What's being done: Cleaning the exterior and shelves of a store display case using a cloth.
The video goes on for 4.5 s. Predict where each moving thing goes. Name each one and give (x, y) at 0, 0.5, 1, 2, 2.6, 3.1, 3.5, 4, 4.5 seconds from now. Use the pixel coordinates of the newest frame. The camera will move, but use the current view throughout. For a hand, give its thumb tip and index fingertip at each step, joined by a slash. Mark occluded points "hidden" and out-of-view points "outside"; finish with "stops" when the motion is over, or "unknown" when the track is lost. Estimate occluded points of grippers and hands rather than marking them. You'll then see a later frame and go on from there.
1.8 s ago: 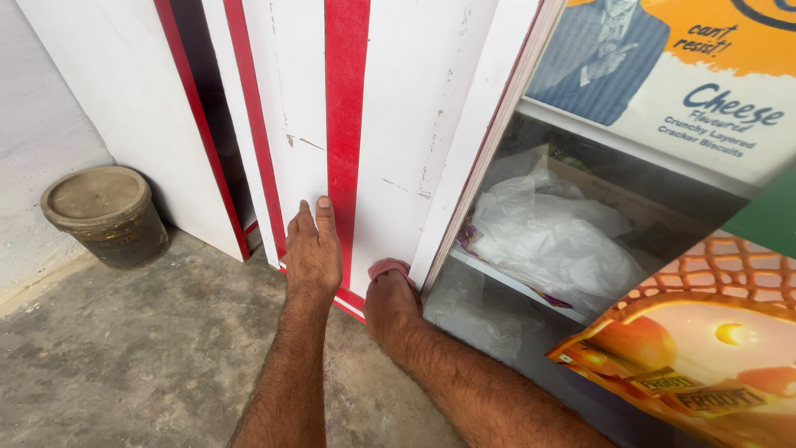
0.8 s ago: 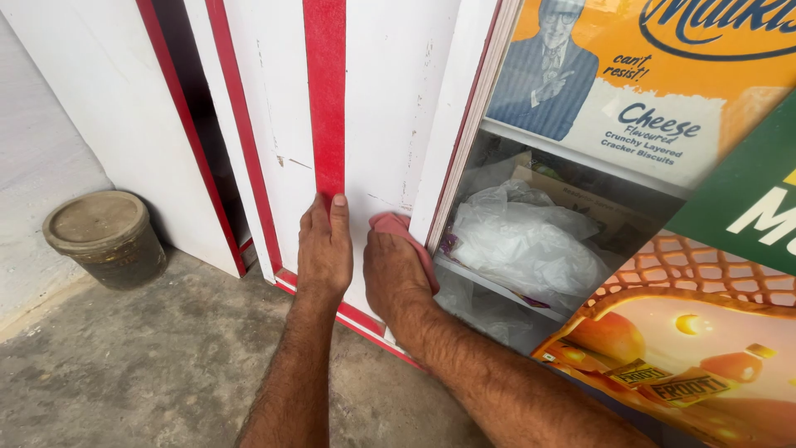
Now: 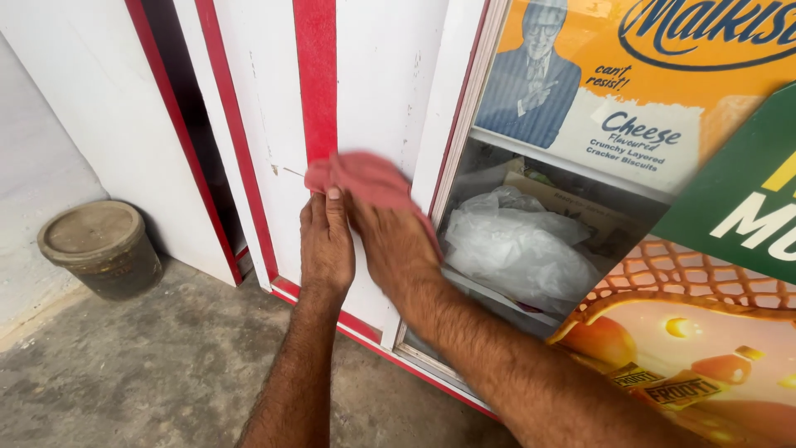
pink cloth: (367, 182) (364, 137) (377, 208) (370, 143) (371, 152) (358, 134) (307, 104) (273, 92) (226, 79)
left hand: (330, 190)/(318, 190) (332, 180)/(319, 176) (323, 190)/(313, 187) (329, 177)/(315, 170) (336, 169)/(317, 160) (320, 156)/(300, 146) (272, 133)/(263, 126) (250, 140)/(250, 138) (221, 119)/(203, 112)
right hand: (381, 241)/(350, 189) (389, 260)/(342, 161) (392, 262)/(349, 203) (390, 245)/(357, 176) (373, 243)/(343, 167) (346, 219)/(321, 142) (293, 172)/(271, 118) (278, 159)/(250, 114) (224, 142)/(192, 89)

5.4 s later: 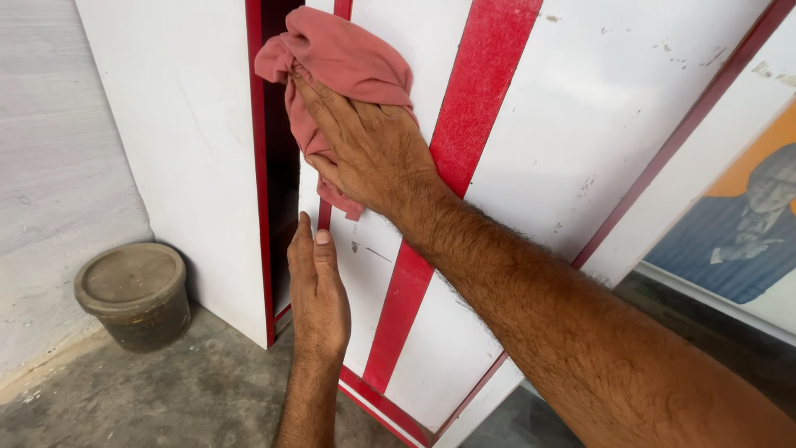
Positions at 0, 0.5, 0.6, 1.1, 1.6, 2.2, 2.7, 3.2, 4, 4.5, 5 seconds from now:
pink cloth: (341, 70) (332, 159) (333, 136) (328, 247) (325, 294) (326, 319) (340, 335) (356, 348) (400, 379) (422, 413) (416, 294)
left hand: (321, 233)/(304, 220) (322, 232)/(305, 216) (324, 233)/(308, 218) (318, 277)/(297, 268) (309, 316)/(295, 314) (314, 328)/(297, 329) (314, 335)/(300, 336) (327, 335)/(309, 337) (351, 324)/(330, 324) (367, 313)/(341, 310) (366, 297)/(340, 287)
right hand: (307, 164)/(304, 79) (324, 208)/(311, 180) (337, 200)/(322, 162) (319, 295)/(307, 268) (335, 353)/(306, 320) (326, 371)/(300, 339) (332, 383)/(298, 356) (328, 388)/(322, 361) (397, 432)/(391, 425) (420, 436)/(419, 426) (431, 382)/(393, 329)

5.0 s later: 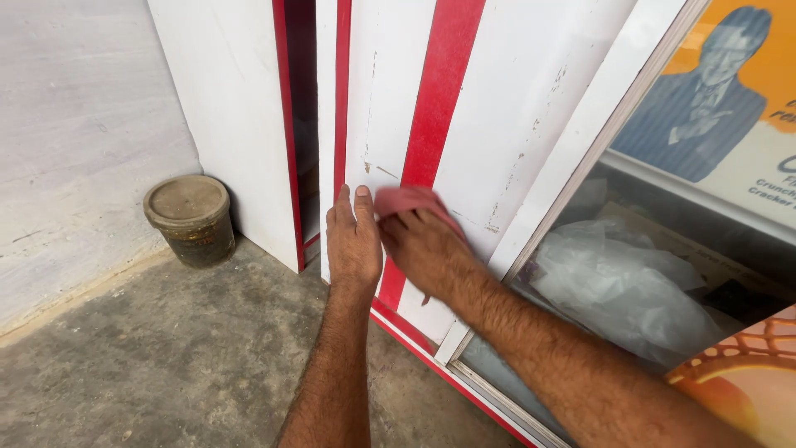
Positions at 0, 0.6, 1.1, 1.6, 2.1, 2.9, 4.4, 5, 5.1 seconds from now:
pink cloth: (408, 203) (394, 128) (365, 110) (392, 97) (406, 39) outside outside outside outside
left hand: (359, 191)/(343, 194) (350, 159)/(381, 169) (333, 114)/(327, 105) (343, 93)/(362, 92) (377, 67)/(363, 56) outside outside outside outside
right hand: (419, 275)/(387, 231) (388, 185)/(379, 163) (399, 165)/(373, 124) (419, 131)/(414, 109) (422, 87)/(431, 81) outside outside outside outside

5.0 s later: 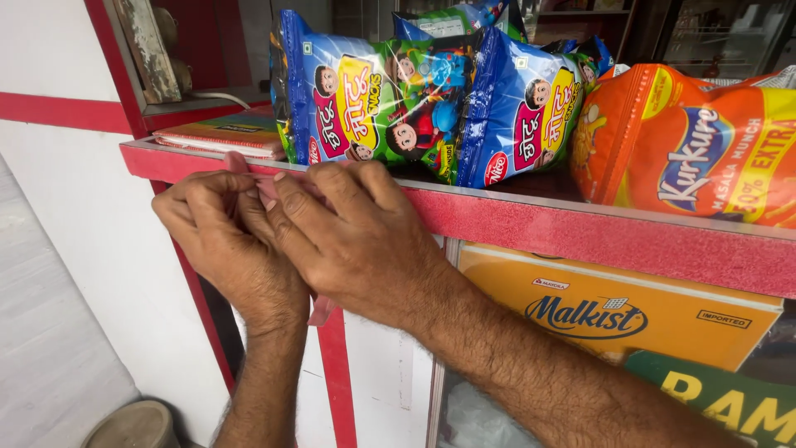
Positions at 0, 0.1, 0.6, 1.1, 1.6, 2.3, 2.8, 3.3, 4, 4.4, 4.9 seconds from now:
pink cloth: (265, 187) (271, 185) (259, 182) (209, 169) (188, 180) (241, 165) (246, 168) (250, 137) (196, 94) (195, 123) (172, 128)
left hand: (243, 187)/(248, 198) (249, 183)/(253, 188) (277, 225)/(241, 180) (280, 211)/(198, 167) (273, 199)/(214, 167) (247, 169)/(234, 153) (256, 171)/(242, 154) (266, 149)/(248, 123) (245, 137)/(195, 120) (214, 135)/(189, 142) (188, 109)/(157, 149)
right hand: (292, 231)/(284, 194) (292, 224)/(286, 185) (285, 241)/(267, 189) (241, 225)/(208, 172) (246, 229)/(225, 173) (265, 214)/(247, 167) (276, 208)/(260, 172) (272, 183)/(263, 149) (283, 156)/(232, 98) (254, 169)/(197, 111) (237, 186)/(171, 131)

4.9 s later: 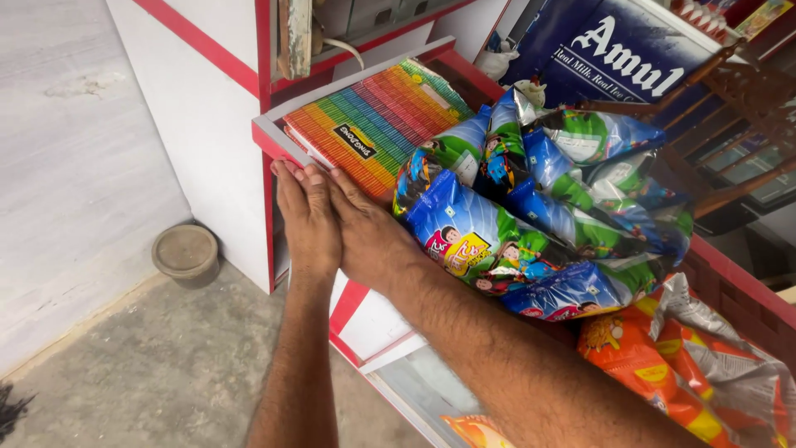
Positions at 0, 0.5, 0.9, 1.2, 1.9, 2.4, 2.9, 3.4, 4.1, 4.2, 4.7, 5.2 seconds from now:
pink cloth: (296, 172) (370, 247) (402, 282) (417, 298) (427, 331) (474, 351) (465, 380) (486, 395) (464, 421) (455, 419) (492, 406) (540, 402)
left hand: (313, 174)/(278, 164) (396, 252)/(348, 233) (435, 288)/(379, 265) (450, 307)/(391, 280) (471, 338)/(403, 309) (455, 355)/(400, 318) (399, 429)/(416, 359) outside/(434, 395) outside/(464, 401) (546, 442)/(471, 395) (574, 422)/(498, 385) (627, 430)/(550, 395)
right hand: (333, 232)/(297, 185) (405, 309)/(370, 263) (441, 349)/(409, 303) (455, 365)/(425, 320) (469, 391)/(430, 350) (458, 411)/(423, 365) (441, 425)/(414, 390) outside/(449, 413) outside/(472, 432) outside/(470, 420) outside/(499, 416) outside/(547, 415)

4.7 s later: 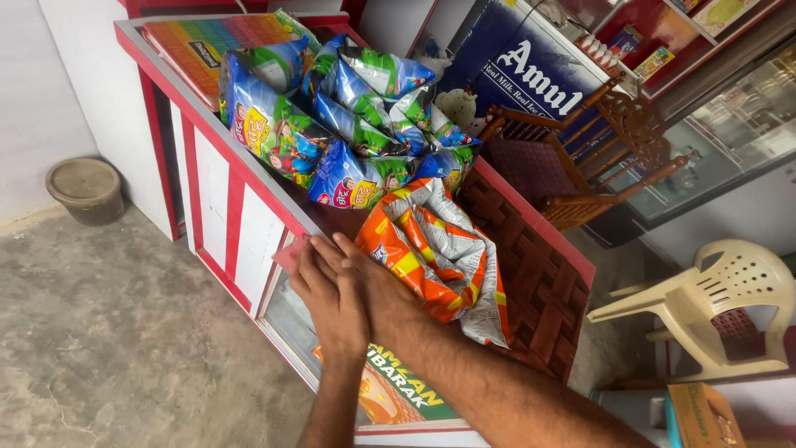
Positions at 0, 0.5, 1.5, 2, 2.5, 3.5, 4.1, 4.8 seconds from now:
pink cloth: (294, 255) (336, 260) (431, 344) (417, 343) (495, 400) outside (503, 424) (490, 406)
left hand: (347, 264)/(305, 245) (387, 275)/(346, 258) (487, 367)/(435, 341) (466, 349)/(417, 326) (539, 406)/(488, 378) outside (553, 425)/(501, 404) (542, 397)/(493, 378)
right hand: (338, 303)/(301, 266) (369, 319)/(343, 273) (456, 401)/(429, 357) (452, 393)/(424, 350) outside/(501, 412) outside outside/(511, 438) outside/(507, 409)

